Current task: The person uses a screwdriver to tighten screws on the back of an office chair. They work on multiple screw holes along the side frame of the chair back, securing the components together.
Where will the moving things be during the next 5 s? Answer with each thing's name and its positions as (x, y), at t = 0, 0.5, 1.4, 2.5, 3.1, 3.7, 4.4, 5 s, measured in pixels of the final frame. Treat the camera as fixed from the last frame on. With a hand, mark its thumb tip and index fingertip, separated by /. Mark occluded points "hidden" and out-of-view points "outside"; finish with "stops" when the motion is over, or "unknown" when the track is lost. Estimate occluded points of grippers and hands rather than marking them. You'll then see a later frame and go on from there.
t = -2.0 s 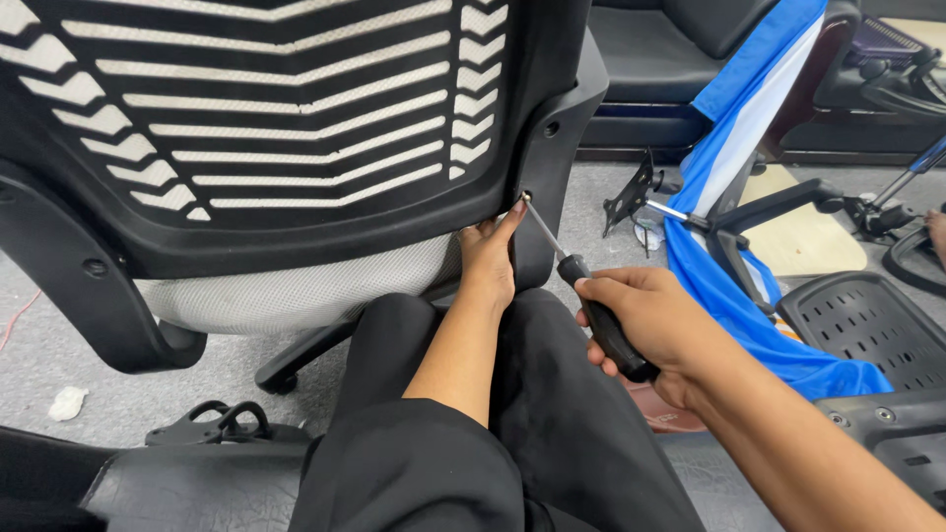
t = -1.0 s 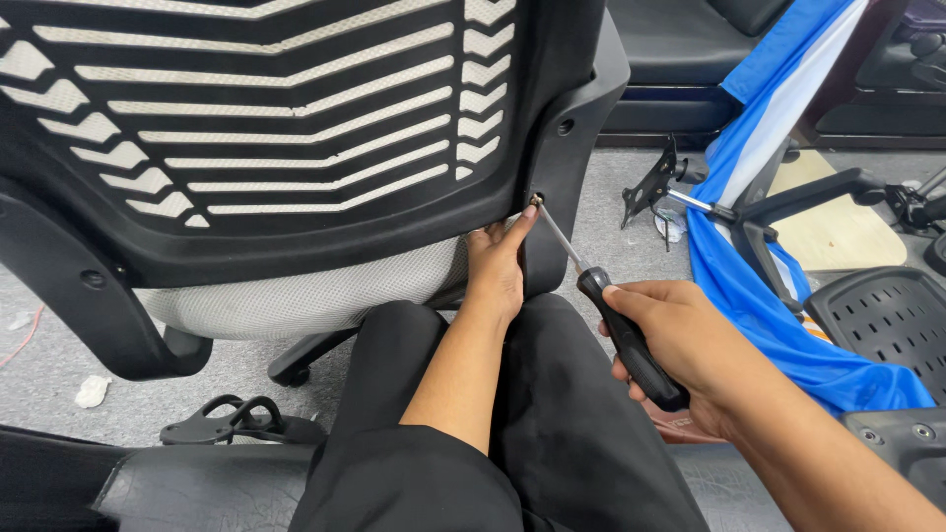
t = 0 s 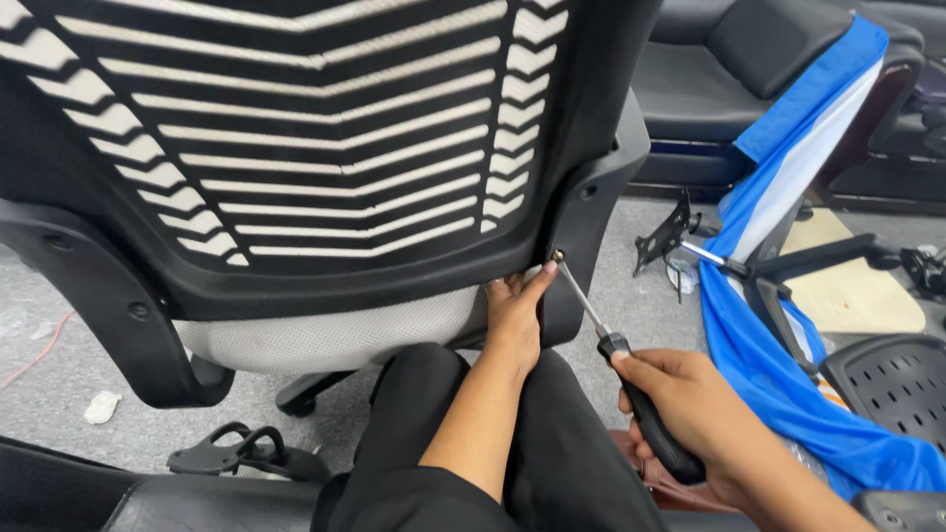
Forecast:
black-handled screwdriver: (633, 378) (628, 374) (622, 382) (624, 382) (626, 380) (612, 388) stops
right hand: (614, 351)/(621, 401) (621, 346)/(591, 371) (613, 345)/(585, 373) (618, 350)/(582, 369) (621, 339)/(588, 371) (597, 356)/(579, 385) (594, 354)/(581, 383) (610, 340)/(578, 362)

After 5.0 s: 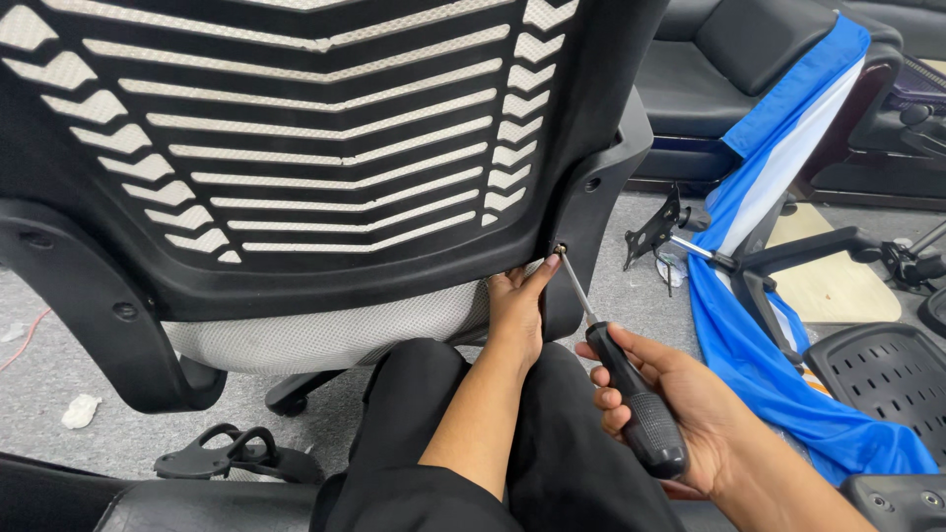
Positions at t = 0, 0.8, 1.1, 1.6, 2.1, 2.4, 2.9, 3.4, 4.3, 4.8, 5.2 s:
right hand: (614, 330)/(582, 353) (626, 320)/(584, 347) (598, 334)/(585, 356) (608, 332)/(578, 358) (611, 355)/(602, 373) (617, 354)/(603, 349) (609, 341)/(602, 377) (626, 328)/(589, 363) (607, 351)/(580, 371) (613, 344)/(585, 367) (613, 341)/(567, 364)

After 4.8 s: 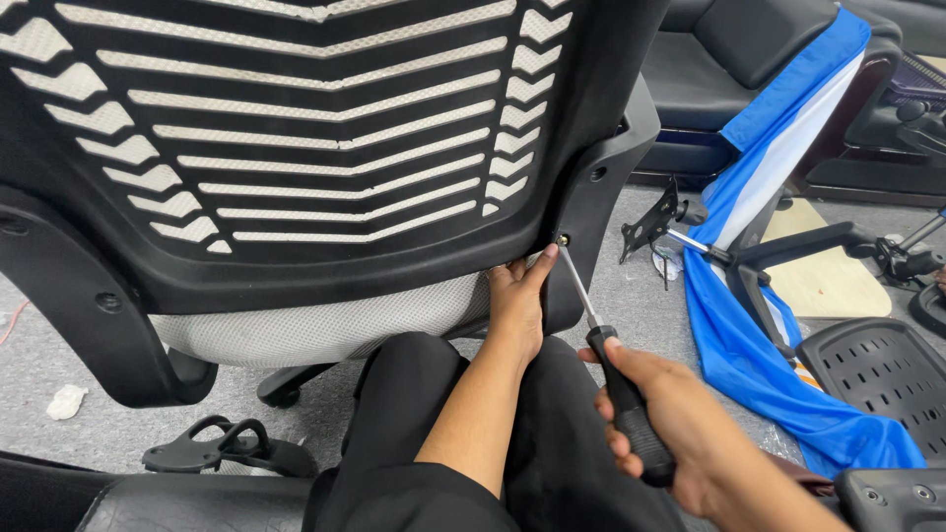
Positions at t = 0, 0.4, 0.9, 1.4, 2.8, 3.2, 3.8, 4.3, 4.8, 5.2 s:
left hand: (556, 250)/(524, 230) (560, 246)/(531, 232) (556, 250)/(527, 228) (549, 241)/(527, 230) (555, 254)/(525, 229) (559, 253)/(530, 229) (559, 250)/(532, 230) (558, 248)/(532, 230) (532, 245)/(529, 242) (558, 254)/(554, 261)
right hand: (617, 341)/(587, 364) (617, 338)/(569, 360) (607, 359)/(586, 374) (625, 363)/(606, 373) (621, 359)/(607, 398) (629, 354)/(603, 378) (645, 353)/(607, 371) (636, 345)/(607, 369) (634, 346)/(608, 373) (630, 349)/(606, 370)

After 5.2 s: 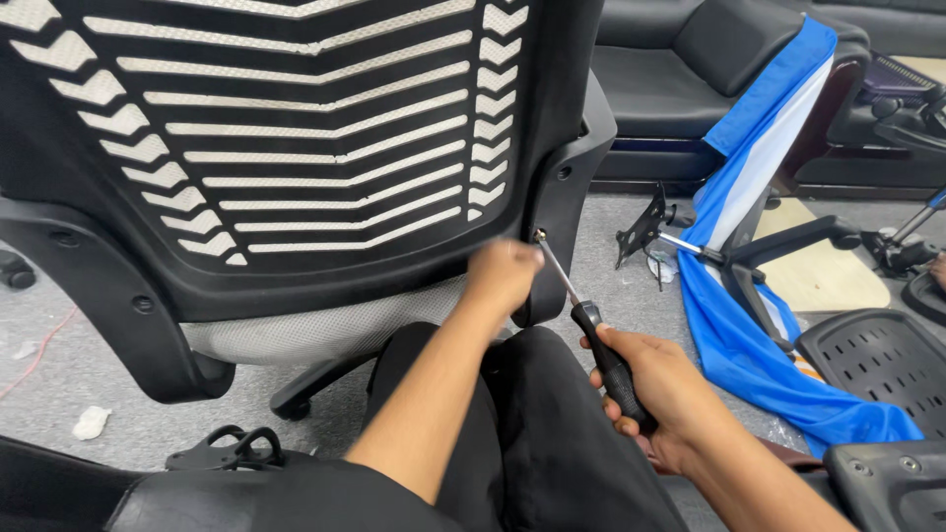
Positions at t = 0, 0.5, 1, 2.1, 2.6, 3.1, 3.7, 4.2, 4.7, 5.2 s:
black-handled screwdriver: (600, 343) (593, 342) (588, 344) (588, 344) (599, 341) (599, 343) (605, 342) (603, 339) (654, 250) (602, 184)
left hand: (542, 249)/(540, 256) (513, 170)/(565, 108) (536, 206)/(556, 108) (532, 207)/(559, 103) (536, 199)/(569, 101) (536, 198)/(562, 99) (534, 198)/(564, 103) (541, 195)/(579, 130) (520, 237)/(529, 240) (519, 223)/(512, 225)
right hand: (606, 328)/(588, 350) (598, 331)/(585, 358) (591, 331)/(576, 357) (593, 328)/(577, 360) (611, 332)/(582, 345) (600, 331)/(586, 357) (614, 328)/(591, 349) (612, 332)/(591, 351) (608, 282)/(629, 266) (550, 225)/(583, 184)

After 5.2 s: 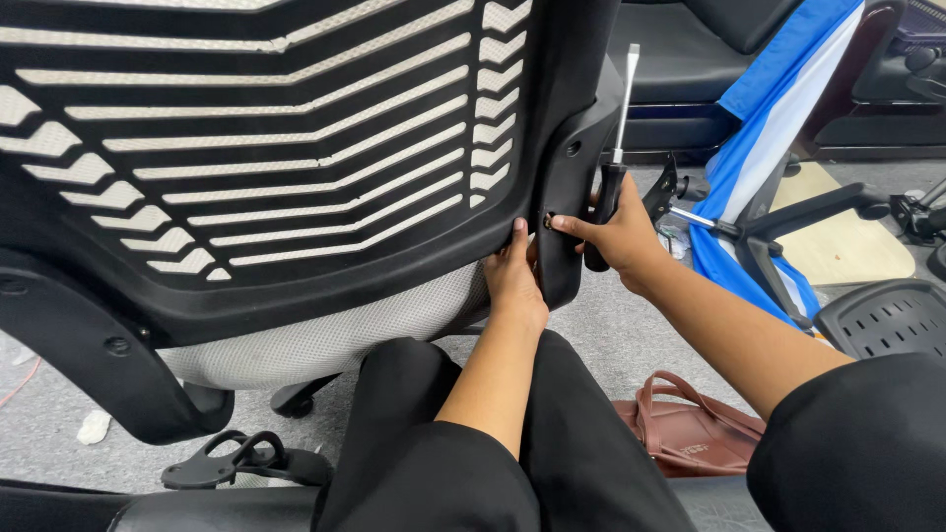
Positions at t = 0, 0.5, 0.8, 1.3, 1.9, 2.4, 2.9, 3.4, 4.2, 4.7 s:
black-handled screwdriver: (610, 177) (609, 181) (630, 215) (645, 321) (631, 343) (623, 346) (622, 345) (607, 349) stops
left hand: (521, 222)/(513, 222) (531, 221)/(523, 212) (551, 231)/(522, 213) (549, 239)/(536, 223) (548, 238)/(536, 226) (549, 240)/(530, 220) (549, 237)/(529, 223) (549, 240)/(525, 220) stops
right hand: (555, 225)/(590, 177) (553, 223)/(587, 190) (591, 240)/(616, 237) (641, 350)/(642, 318) (648, 341)/(631, 376) (640, 347)/(628, 368) (639, 345)/(627, 366) (612, 344)/(594, 349) (604, 327)/(583, 350) (607, 328)/(583, 348)

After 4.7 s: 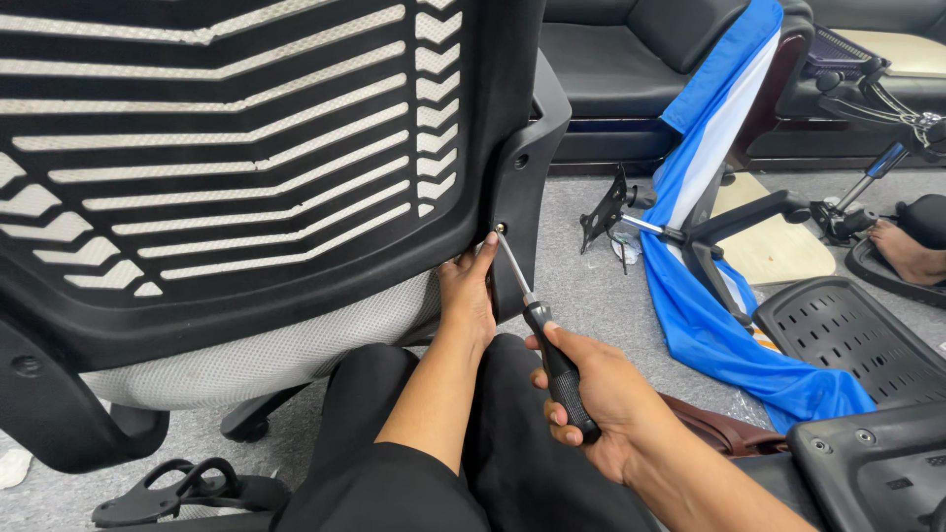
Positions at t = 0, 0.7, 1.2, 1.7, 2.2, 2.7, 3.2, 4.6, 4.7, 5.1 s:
black-handled screwdriver: (551, 343) (556, 339) (563, 331) (563, 328) (565, 327) (569, 329) (579, 327) (587, 314) stops
right hand: (555, 327)/(533, 348) (562, 324)/(536, 339) (564, 331)/(555, 342) (557, 343)/(570, 341) (558, 339)/(563, 357) (564, 329)/(553, 343) (578, 320)/(559, 339) (583, 307)/(575, 332) stops

